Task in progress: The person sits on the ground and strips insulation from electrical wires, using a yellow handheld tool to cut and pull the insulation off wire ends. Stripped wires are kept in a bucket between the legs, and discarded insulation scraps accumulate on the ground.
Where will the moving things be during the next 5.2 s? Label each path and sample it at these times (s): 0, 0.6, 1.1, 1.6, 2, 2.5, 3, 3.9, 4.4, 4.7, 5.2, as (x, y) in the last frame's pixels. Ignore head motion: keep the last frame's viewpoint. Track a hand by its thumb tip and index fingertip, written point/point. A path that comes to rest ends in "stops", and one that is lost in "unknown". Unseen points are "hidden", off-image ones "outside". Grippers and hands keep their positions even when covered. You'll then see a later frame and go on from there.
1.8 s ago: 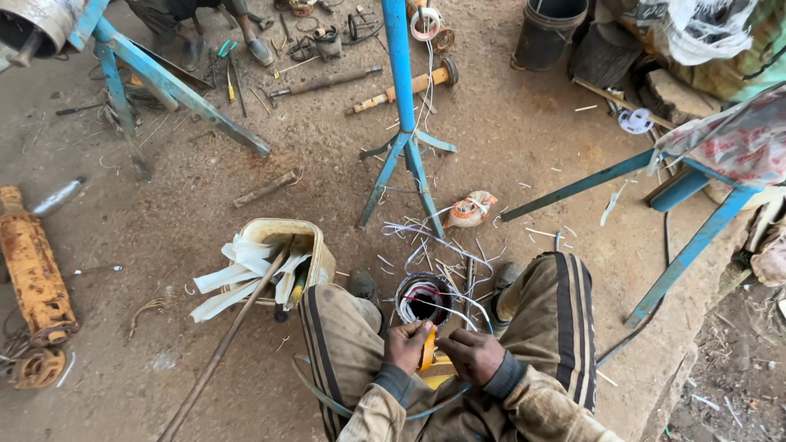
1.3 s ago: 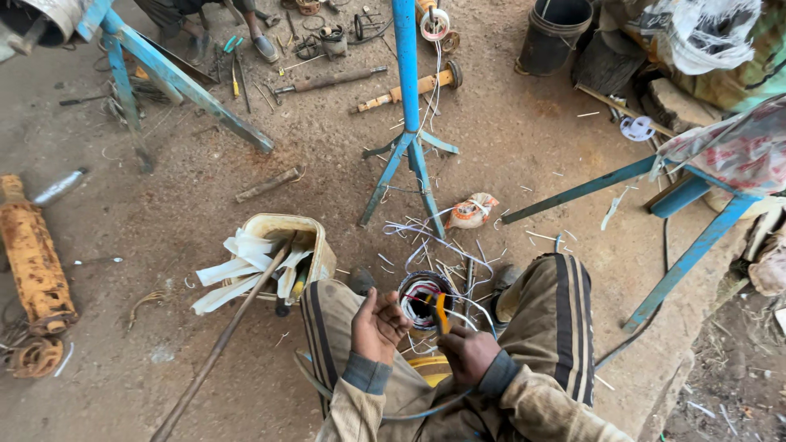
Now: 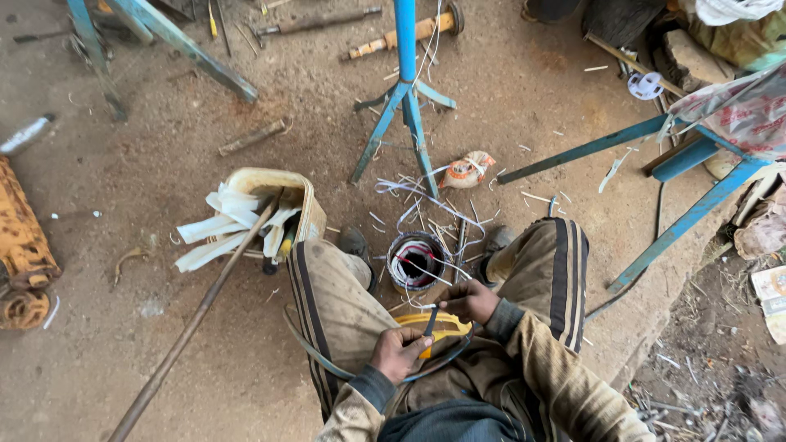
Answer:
yellow and black strip-like tool: (427, 338) (422, 324) (419, 310) (411, 288) (420, 334) (438, 327) (424, 341) (452, 345) (454, 341) (453, 342) (441, 351)
thin white lead wires: (445, 282) (446, 290) (451, 278) (446, 274) (440, 285) (435, 285) (449, 291) (449, 298) stops
grey electrical cable: (350, 377) (350, 390) (353, 379) (345, 370) (344, 375) (355, 379) (357, 397) (362, 401) (365, 402) (367, 404) (372, 408)
left hand: (431, 342)/(433, 344) (416, 318)/(422, 313) (422, 289)/(427, 289) (385, 268)/(401, 278) (419, 313)/(421, 312) (437, 323)/(438, 314) (407, 329)/(413, 331) (447, 335)/(454, 332) (446, 333)/(453, 328) (448, 337)/(454, 332) (433, 333)/(437, 336)
right hand: (441, 305)/(437, 306) (442, 321)/(442, 318) (440, 320)/(428, 308) (435, 308)/(427, 299) (430, 314)/(431, 312) (437, 308)/(442, 309) (448, 314)/(446, 312) (457, 317)/(449, 317) (458, 322)/(452, 317) stops

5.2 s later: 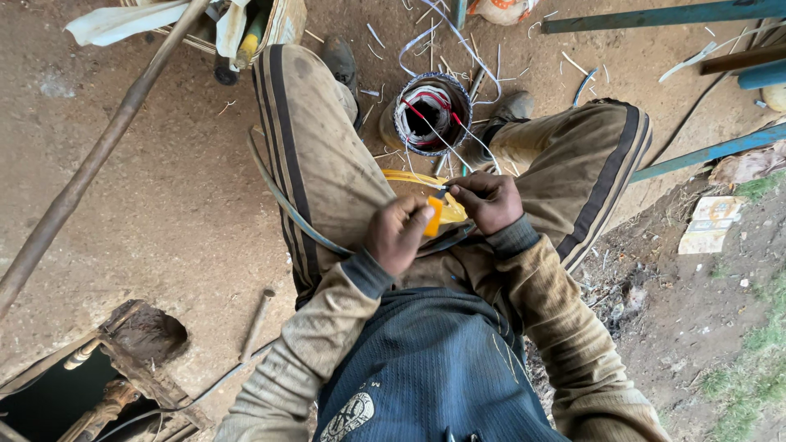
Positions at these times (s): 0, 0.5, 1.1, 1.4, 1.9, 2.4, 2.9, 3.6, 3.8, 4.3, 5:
yellow and black strip-like tool: (434, 215) (416, 185) (436, 210) (437, 210) (434, 223) (436, 177) (424, 162) (441, 130) (422, 155) (437, 178) (436, 199)
thin white lead wires: (459, 160) (461, 159) (457, 157) (456, 156) (455, 158) (461, 155) (468, 136) (465, 123) (442, 131) (444, 142) (452, 142)
grey electrical cable: (341, 252) (330, 242) (330, 246) (332, 246) (337, 254) (326, 240) (326, 226) (342, 224) (354, 224) (326, 215) (329, 225)
left hand: (431, 194)/(433, 197) (415, 167)/(420, 168) (434, 201)/(443, 196) (436, 199)/(443, 194) (434, 212)/(438, 214) (435, 166)/(432, 163) (429, 144)/(433, 144) (379, 85)/(395, 109) (413, 134)/(412, 149) (446, 174)/(448, 157) (440, 197)/(436, 203)
right hand: (453, 190)/(451, 185) (469, 183)/(462, 185) (460, 189)/(451, 182) (458, 191)/(450, 179) (454, 192)/(450, 185) (450, 191)/(448, 180) (445, 176)/(437, 159) (433, 163)/(436, 156) (431, 164)/(430, 165) (443, 166)/(443, 172) (457, 168)/(453, 169)

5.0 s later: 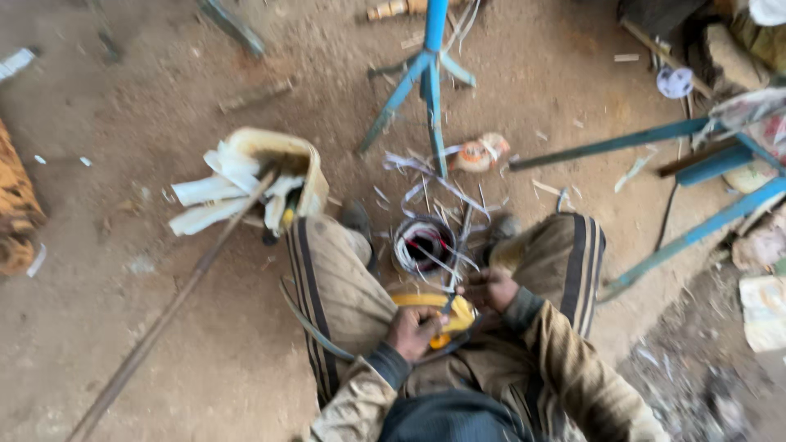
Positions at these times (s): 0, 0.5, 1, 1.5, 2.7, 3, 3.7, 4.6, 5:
yellow and black strip-like tool: (443, 322) (443, 324) (443, 303) (438, 292) (449, 307) (436, 295) (412, 247) (453, 282) (451, 286)
thin white lead wires: (450, 271) (455, 279) (457, 278) (461, 266) (453, 264) (458, 268) (463, 256) (454, 249) (453, 254)
grey electrical cable: (352, 359) (362, 372) (353, 365) (349, 355) (344, 349) (339, 352) (340, 337) (324, 321) (321, 321)
left hand: (446, 319)/(444, 325) (443, 322)/(447, 327) (447, 288)/(450, 289) (442, 272)/(447, 279) (444, 298)/(455, 286) (438, 287)/(441, 279) (437, 254)/(441, 262) (437, 274)/(455, 258) (439, 278)/(458, 265)
right hand: (458, 292)/(456, 293) (464, 300)/(458, 301) (464, 303)/(464, 305) (454, 300)/(448, 288) (459, 290)/(458, 296) (459, 287)/(457, 292) (447, 288)/(437, 271) (449, 273)/(453, 275) (450, 271)/(453, 275)

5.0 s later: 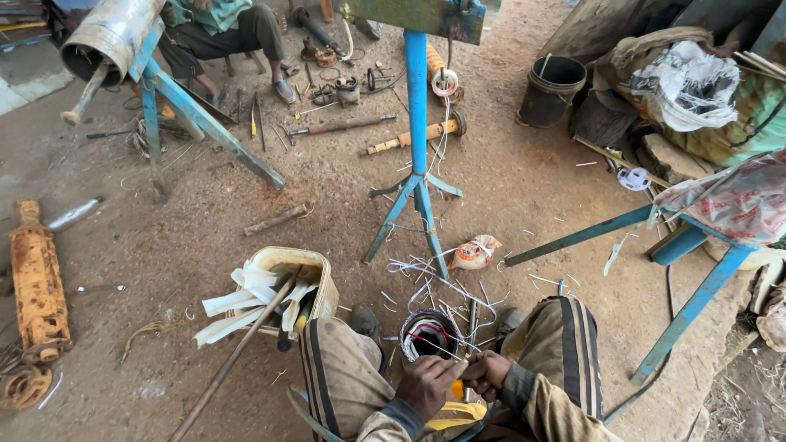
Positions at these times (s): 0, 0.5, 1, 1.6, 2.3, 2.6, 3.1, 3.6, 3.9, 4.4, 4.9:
yellow and black strip-like tool: (458, 386) (465, 393) (463, 389) (450, 373) (439, 338) (435, 333) (455, 374) (463, 390) (468, 397) (453, 382) (455, 363)
thin white lead wires: (457, 352) (457, 356) (457, 355) (464, 352) (472, 350) (471, 345) (462, 351) (467, 357) (460, 362) (468, 367) (474, 359)
grey electrical cable: (332, 436) outside outside outside (322, 428) (322, 428) (322, 430) outside outside outside outside
left hand: (446, 378)/(462, 362) (452, 386)/(462, 371) (452, 383)/(460, 365) (441, 371)/(448, 364) (451, 349)/(456, 358) (450, 348)/(453, 359) (448, 374)/(449, 339) (460, 388)/(463, 357) (461, 391)/(464, 376) (457, 381)/(460, 377) (464, 377)/(461, 373)
right hand: (457, 371)/(461, 375) (461, 375)/(464, 375) (462, 372)/(465, 375) (458, 372)/(461, 373) (460, 380)/(452, 369) (461, 379)/(452, 367) (452, 376)/(454, 376) (475, 371)/(475, 381) (479, 373)/(479, 380) (475, 389)/(481, 392) (477, 389)/(473, 383)

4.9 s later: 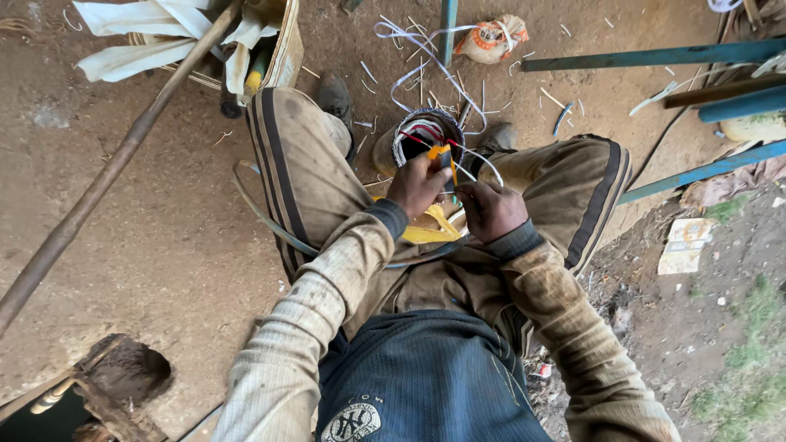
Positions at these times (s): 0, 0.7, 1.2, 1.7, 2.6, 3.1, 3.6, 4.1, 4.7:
yellow and black strip-like tool: (442, 162) (448, 202) (445, 192) (439, 135) (443, 190) (429, 183) (425, 137) (445, 186) (442, 189)
thin white lead wires: (472, 166) (464, 162) (460, 164) (477, 157) (467, 154) (456, 157) (471, 153) (460, 158) (456, 153)
grey electrical cable: (317, 254) (317, 255) (311, 244) (311, 238) (313, 232) (308, 235) (306, 232) (309, 231) (287, 215)
left hand: (448, 179)/(445, 174) (445, 190)/(460, 173) (439, 177)/(442, 173) (451, 161)/(445, 175) (440, 174)/(449, 156) (446, 174)/(443, 171) (448, 160)/(443, 171) (435, 173)/(439, 145) (446, 178)/(453, 169)
right hand: (463, 196)/(461, 189) (470, 188)/(469, 191) (459, 178)/(454, 181) (456, 185)/(451, 169) (455, 173)/(463, 182) (454, 171)/(455, 177) (451, 179)/(448, 165) (446, 176)/(450, 176) (454, 168)/(463, 177)

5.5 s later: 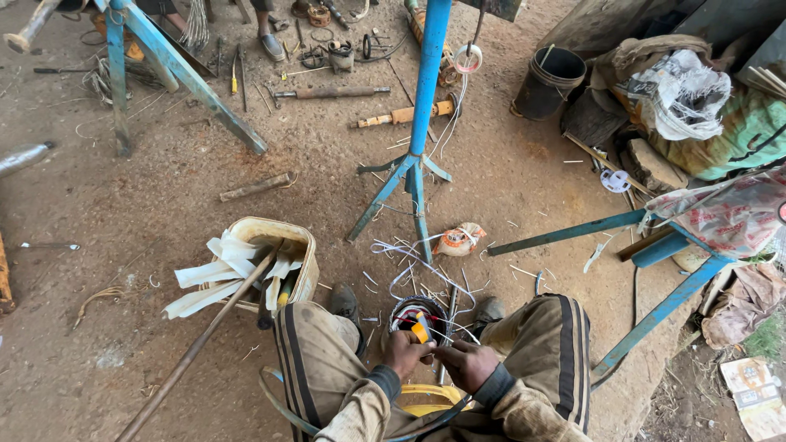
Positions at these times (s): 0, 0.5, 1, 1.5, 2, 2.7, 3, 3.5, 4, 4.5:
yellow and black strip-like tool: (420, 330) (435, 388) (430, 389) (418, 381) (423, 388) (432, 400) (433, 410) (435, 433) (437, 420) (405, 370)
thin white lead wires: (454, 333) (438, 338) (428, 337) (430, 335) (433, 338) (435, 332) (429, 333) (452, 363) (446, 350) (439, 343)
grey electrical cable: (314, 431) (319, 428) (326, 432) (327, 426) (332, 425) (344, 435) (348, 440) outside outside outside
left hand: (437, 340)/(435, 343) (422, 346)/(419, 354) (431, 371)/(435, 378) (428, 371)/(429, 378) (442, 383)/(441, 401) (441, 396)/(444, 409) (435, 408)/(440, 419) (444, 433)/(440, 437) (439, 420)/(438, 406) (398, 352)/(402, 365)
right hand: (444, 361)/(434, 350) (435, 367)/(440, 370) (426, 371)/(435, 370) (418, 374)/(427, 378) (415, 363)/(426, 374) (417, 370)/(423, 368) (420, 348)/(423, 354) (483, 399)/(478, 391) (467, 373)/(459, 367) (450, 368)/(461, 349)

